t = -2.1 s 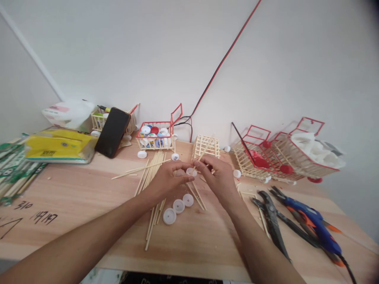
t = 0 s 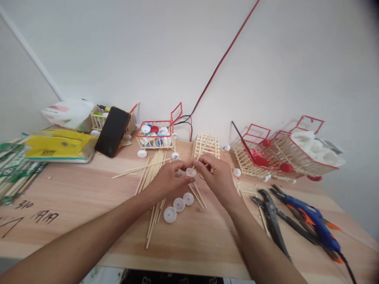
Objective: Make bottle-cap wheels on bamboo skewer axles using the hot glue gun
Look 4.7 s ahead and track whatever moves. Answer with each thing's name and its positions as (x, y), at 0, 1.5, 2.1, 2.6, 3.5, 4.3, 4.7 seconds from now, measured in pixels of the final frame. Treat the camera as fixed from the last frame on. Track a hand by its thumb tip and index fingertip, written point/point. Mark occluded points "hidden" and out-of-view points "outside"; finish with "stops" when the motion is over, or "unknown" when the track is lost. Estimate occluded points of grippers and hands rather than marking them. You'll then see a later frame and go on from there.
left hand: (195, 178)/(197, 171) (185, 166)/(189, 162) (182, 160)/(185, 156) (184, 172)/(194, 163) (192, 177)/(197, 172) (194, 176)/(195, 167) (192, 180)/(198, 165)

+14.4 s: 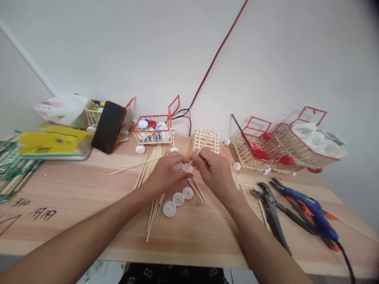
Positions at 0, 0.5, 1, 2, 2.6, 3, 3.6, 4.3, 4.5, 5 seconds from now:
white bottle-cap wheel on a bamboo skewer: (188, 167) (189, 168) (188, 168) (188, 167) (188, 161) (192, 155) (187, 154) (181, 148) (178, 145) (178, 145)
left hand: (193, 175)/(192, 165) (194, 176)/(193, 166) (193, 176)/(192, 166) (193, 174)/(191, 165) (195, 172)/(192, 153) (189, 159)/(192, 147) (185, 152)/(190, 154) (177, 147)/(183, 148) (173, 142)/(180, 144) (176, 143)/(178, 137)
right hand: (195, 157)/(194, 165) (193, 158)/(194, 167) (192, 158)/(196, 168) (192, 158)/(198, 168) (198, 153)/(195, 160) (204, 150)/(199, 153) (200, 154)/(193, 153) (201, 153)/(192, 148) (201, 153)/(190, 153) (182, 163)/(178, 161)

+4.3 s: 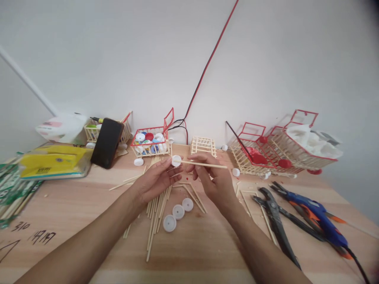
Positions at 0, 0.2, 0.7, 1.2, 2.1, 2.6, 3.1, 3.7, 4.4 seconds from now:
white bottle-cap wheel on a bamboo skewer: (177, 161) (173, 158) (174, 158) (178, 163) (187, 152) (203, 141) (198, 148) (188, 155) (181, 160)
left hand: (174, 159)/(179, 160) (169, 155)/(176, 156) (172, 156)/(174, 149) (177, 163)/(178, 155) (172, 155)/(177, 147) (188, 173)/(193, 178) (189, 175)/(190, 170) (179, 162)/(176, 150) (179, 163)/(181, 155)
right hand: (196, 165)/(187, 161) (196, 165)/(186, 166) (179, 176)/(175, 173) (179, 176)/(175, 179) (184, 169)/(181, 173) (200, 157)/(192, 160) (192, 162)/(189, 165) (187, 167)/(186, 171) (183, 171)/(182, 174)

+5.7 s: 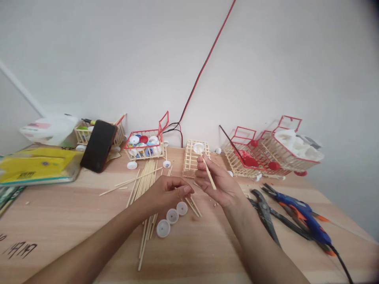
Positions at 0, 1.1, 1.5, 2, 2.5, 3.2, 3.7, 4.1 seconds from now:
white bottle-cap wheel on a bamboo skewer: (200, 149) (183, 159) (181, 160) (194, 150) (213, 144) (241, 135) (200, 142) (175, 158)
left hand: (192, 189)/(191, 197) (173, 166)/(174, 172) (171, 163)/(167, 171) (167, 160)/(171, 168) (167, 160)/(173, 165) (163, 163)/(168, 166) (155, 153)/(155, 145) (168, 159)/(180, 164)
right hand: (202, 157)/(201, 161) (189, 168)/(185, 175) (191, 172)/(188, 185) (196, 160)/(194, 165) (210, 152)/(208, 156) (233, 143)/(237, 147) (200, 157)/(195, 166) (177, 173)/(174, 186)

